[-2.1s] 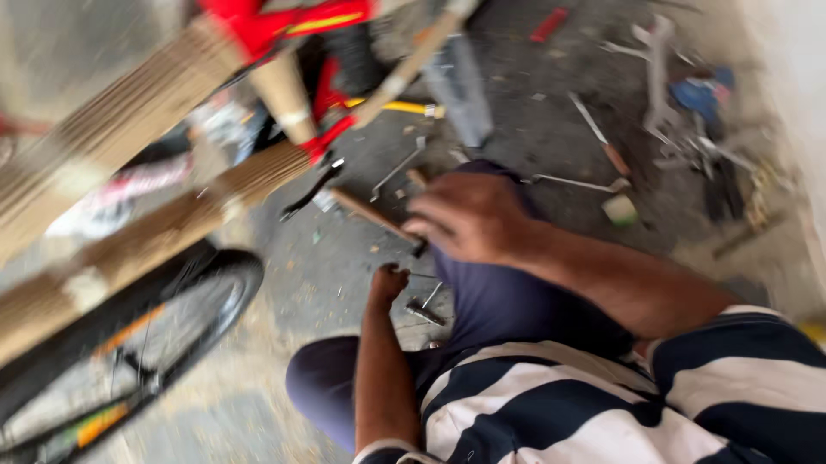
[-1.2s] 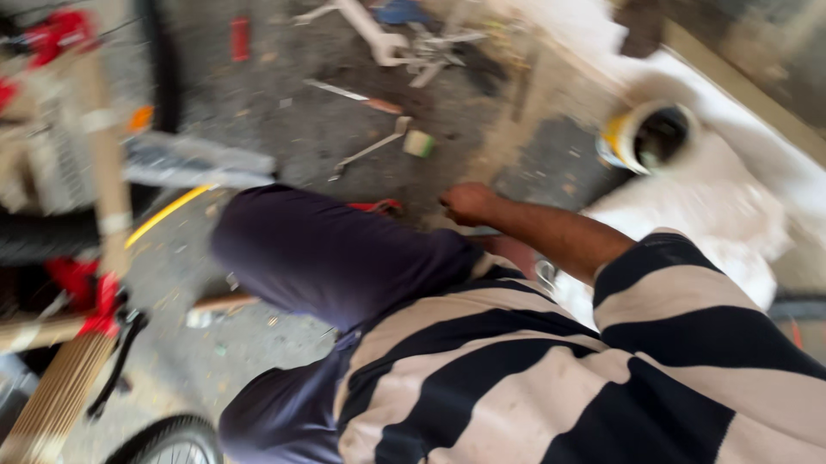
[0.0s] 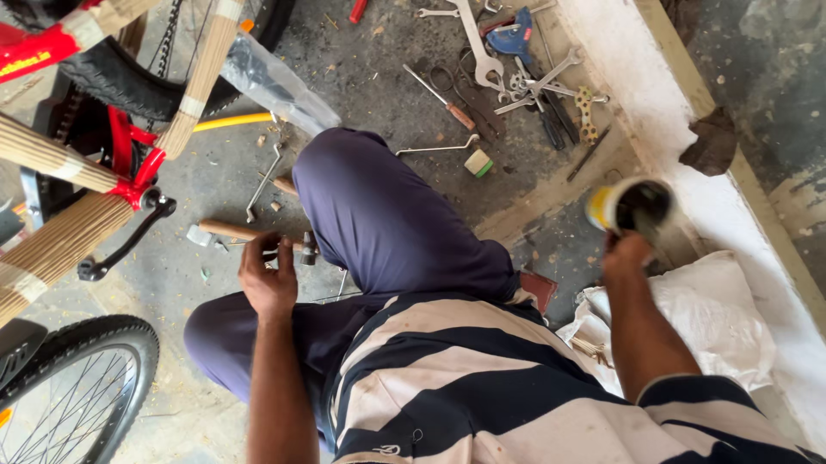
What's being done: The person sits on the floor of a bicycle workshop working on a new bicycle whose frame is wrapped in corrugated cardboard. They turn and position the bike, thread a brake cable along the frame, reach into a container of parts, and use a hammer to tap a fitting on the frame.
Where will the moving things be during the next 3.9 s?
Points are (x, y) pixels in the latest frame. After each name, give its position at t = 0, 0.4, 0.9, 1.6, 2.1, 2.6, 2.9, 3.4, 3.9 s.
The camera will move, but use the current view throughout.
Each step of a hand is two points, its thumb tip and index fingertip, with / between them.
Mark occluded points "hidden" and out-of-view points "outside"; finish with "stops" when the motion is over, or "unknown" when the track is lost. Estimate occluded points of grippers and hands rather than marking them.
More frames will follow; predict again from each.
yellow and white plastic tub: (630, 206) (519, 184) (513, 190) stops
brown sandpaper strip: hidden (527, 192) (511, 184) (562, 190) (580, 222) (545, 214) stops
dark grey sandpaper piece: hidden hidden hidden (535, 169) (535, 169) (538, 154) (598, 175) hidden hidden
left hand: (287, 239)/(277, 235) (292, 244)/(282, 239) (290, 254)/(280, 251) (295, 254)/(285, 251) (298, 259)/(291, 252) (304, 257)/(296, 252) (302, 261)/(292, 258) stops
right hand: (635, 211)/(637, 206) (514, 200)/(540, 187) (514, 214)/(505, 184) (584, 184)/(587, 178) (600, 220)/(603, 221) (541, 178)/(533, 172) (598, 171)/(603, 159) (519, 195)/(526, 183) (544, 178)/(537, 171)

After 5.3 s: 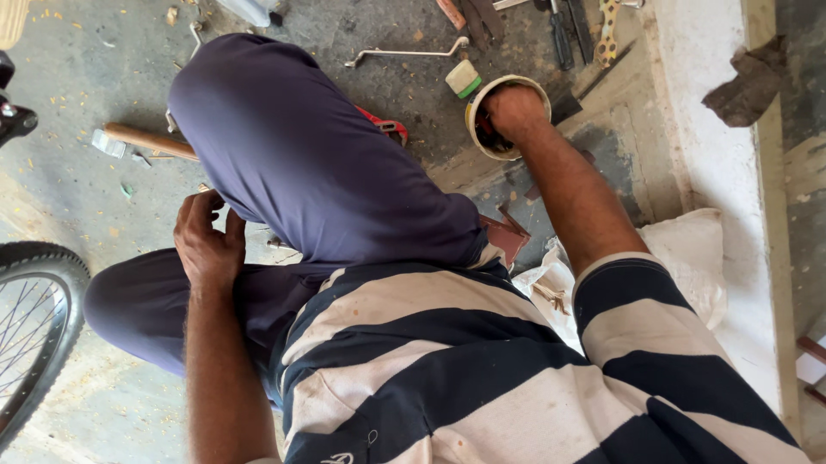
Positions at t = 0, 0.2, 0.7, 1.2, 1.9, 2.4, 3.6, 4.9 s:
small dark-handled screwdriver: hidden hidden (510, 97) (11, 83) outside outside outside outside
left hand: (238, 201)/(224, 195) (237, 204)/(225, 196) (216, 194)/(199, 188) (15, 306)/outside outside outside outside outside
right hand: (488, 109)/(488, 106) (495, 111)/(497, 108) (498, 104)/(496, 85) (7, 107)/outside outside outside outside outside

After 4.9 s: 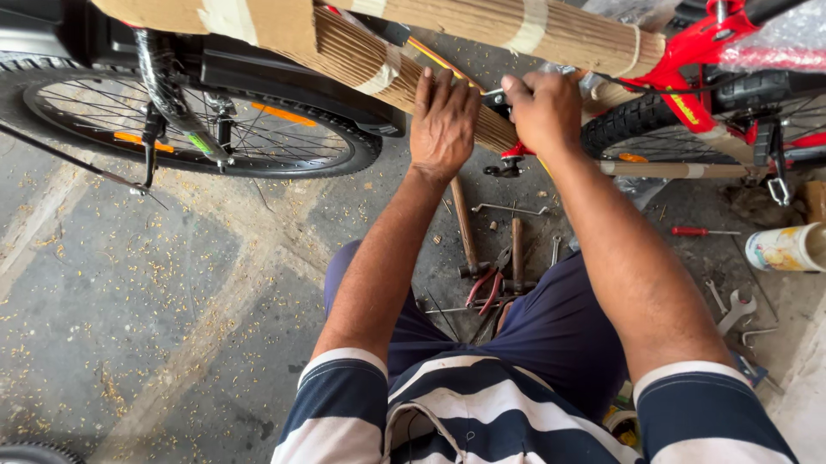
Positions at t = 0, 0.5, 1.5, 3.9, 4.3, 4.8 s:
small dark-handled screwdriver: (498, 97) (498, 97) (501, 92) (485, 107) (494, 91) (504, 98)
left hand: (469, 114)/(472, 87) (469, 108)/(465, 88) (477, 96)/(476, 103) (416, 58)/(373, 1) (483, 109)/(480, 91) (478, 120)/(474, 114)
right hand: (504, 79)/(513, 93) (500, 93)/(504, 87) (521, 93)/(510, 74) (467, 89)/(468, 101) (484, 52)/(470, 71) (521, 108)/(514, 90)

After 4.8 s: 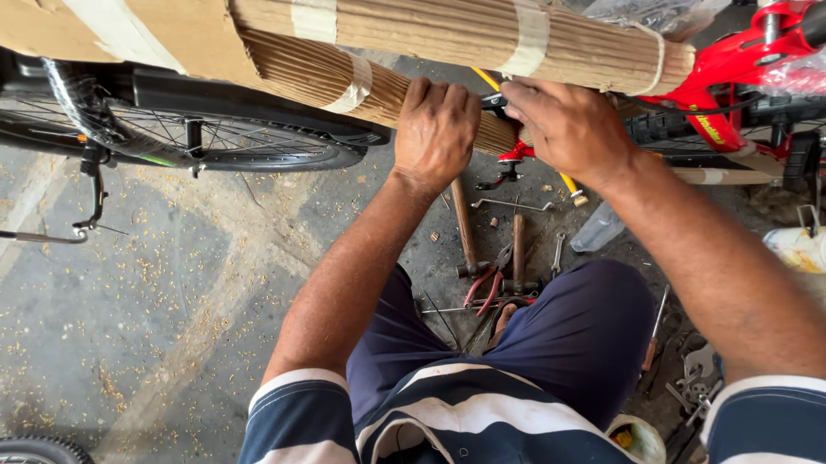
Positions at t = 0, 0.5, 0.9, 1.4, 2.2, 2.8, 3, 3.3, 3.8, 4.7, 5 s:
small dark-handled screwdriver: (497, 99) (490, 100) (487, 103) (498, 105) (486, 100) (486, 115) (485, 103) (490, 101) (489, 201) (485, 270) (467, 266)
left hand: (468, 122)/(464, 115) (452, 141)/(395, 119) (475, 133)/(432, 112) (466, 124)/(463, 104) (451, 115)/(451, 110) (447, 112)/(453, 110) (448, 111)/(450, 113) (457, 108)/(457, 106) (464, 218)/(461, 204) (463, 280)/(462, 271) (396, 252)/(396, 256)
right hand: (516, 111)/(508, 90) (515, 99)/(509, 90) (507, 85)/(511, 79) (504, 89)/(514, 83) (501, 96)/(510, 90) (504, 122)/(510, 123) (506, 98)/(510, 102) (506, 92)/(502, 99) (510, 194)/(502, 197) (502, 267)/(490, 262) (467, 258)/(471, 256)

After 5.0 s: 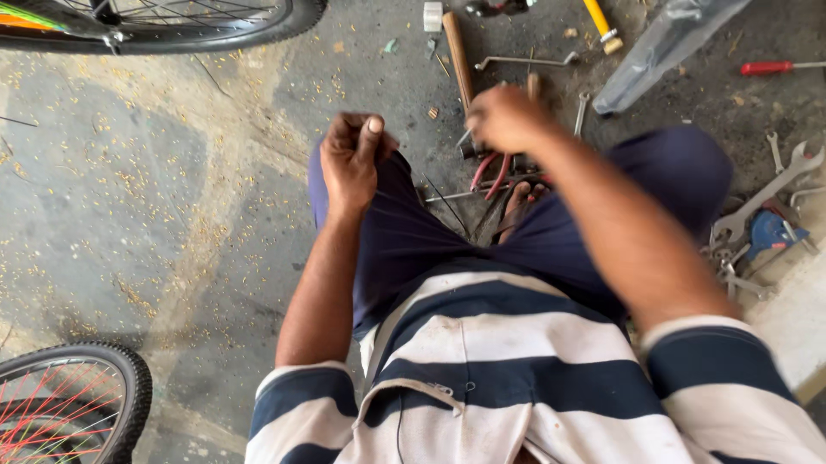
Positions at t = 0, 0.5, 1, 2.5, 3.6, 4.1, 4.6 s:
wooden-handled cross-peen hammer: (533, 88) (533, 88) (558, 62) hidden outside stops
left hand: (379, 120)/(381, 126) (363, 76)/(368, 65) (366, 10)/outside outside outside outside outside
right hand: (469, 124)/(474, 122) (459, 127)/(461, 119) (522, 96)/(558, 84) (490, 45)/(500, 6) outside stops

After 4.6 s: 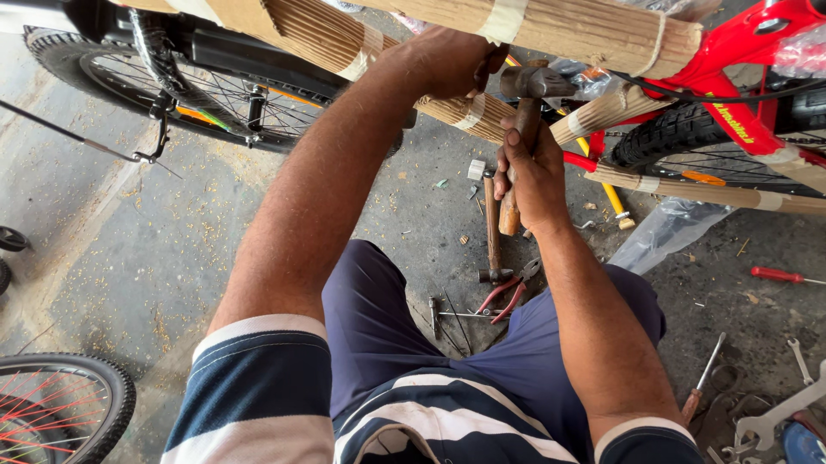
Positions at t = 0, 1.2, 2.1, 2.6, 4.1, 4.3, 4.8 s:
wooden-handled cross-peen hammer: (521, 135) (522, 136) (504, 147) (502, 144) (512, 142) stops
left hand: (475, 88)/(486, 72) (475, 92)/(486, 75) (471, 82)/(487, 73) (454, 88)/(470, 76) (474, 98)/(469, 88) stops

